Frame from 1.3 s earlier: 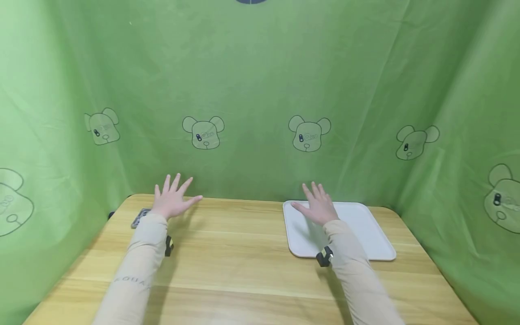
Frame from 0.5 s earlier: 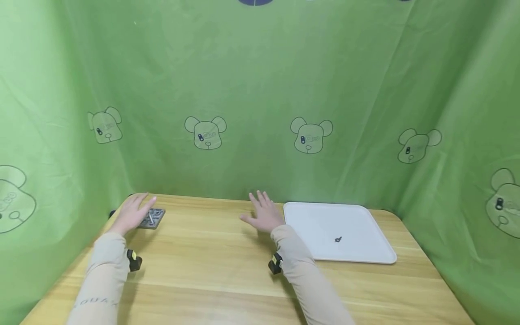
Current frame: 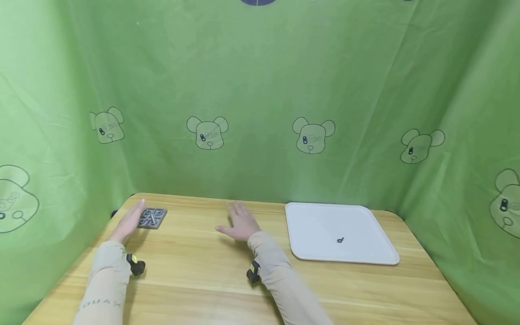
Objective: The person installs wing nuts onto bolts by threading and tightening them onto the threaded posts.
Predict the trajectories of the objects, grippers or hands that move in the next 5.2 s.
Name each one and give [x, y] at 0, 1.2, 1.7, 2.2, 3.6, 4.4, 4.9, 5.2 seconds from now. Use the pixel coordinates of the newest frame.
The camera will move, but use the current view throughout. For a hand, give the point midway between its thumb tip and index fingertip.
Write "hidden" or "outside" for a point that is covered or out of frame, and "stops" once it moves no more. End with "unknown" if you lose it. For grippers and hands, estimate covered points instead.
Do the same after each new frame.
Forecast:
gray square bolt plate: [151, 218] [172, 220] [187, 224] [198, 227] [232, 242] [255, 258] [261, 265] [262, 266]
left hand: [155, 200] [175, 199] [191, 201] [201, 204] [237, 240] [257, 256] [264, 262] [264, 263]
right hand: [236, 213] [206, 222] [211, 225] [220, 227] [254, 241] [276, 257] [283, 266] [285, 264]

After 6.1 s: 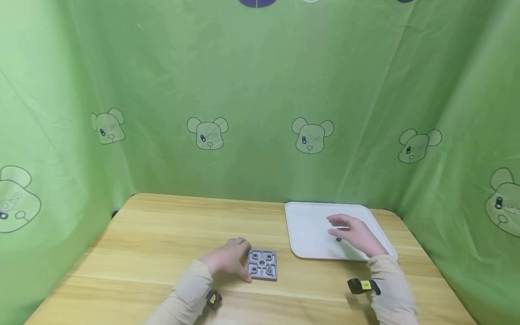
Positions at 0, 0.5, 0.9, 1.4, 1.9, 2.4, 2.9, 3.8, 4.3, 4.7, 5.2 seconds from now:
small black wing nut: [339, 239] [339, 239] [340, 240] [339, 240] [335, 232] [320, 225] [295, 233] [270, 259] stops
right hand: [339, 223] [355, 231] [354, 237] [354, 239] [350, 231] [336, 224] [311, 231] [287, 255] [286, 259] stops

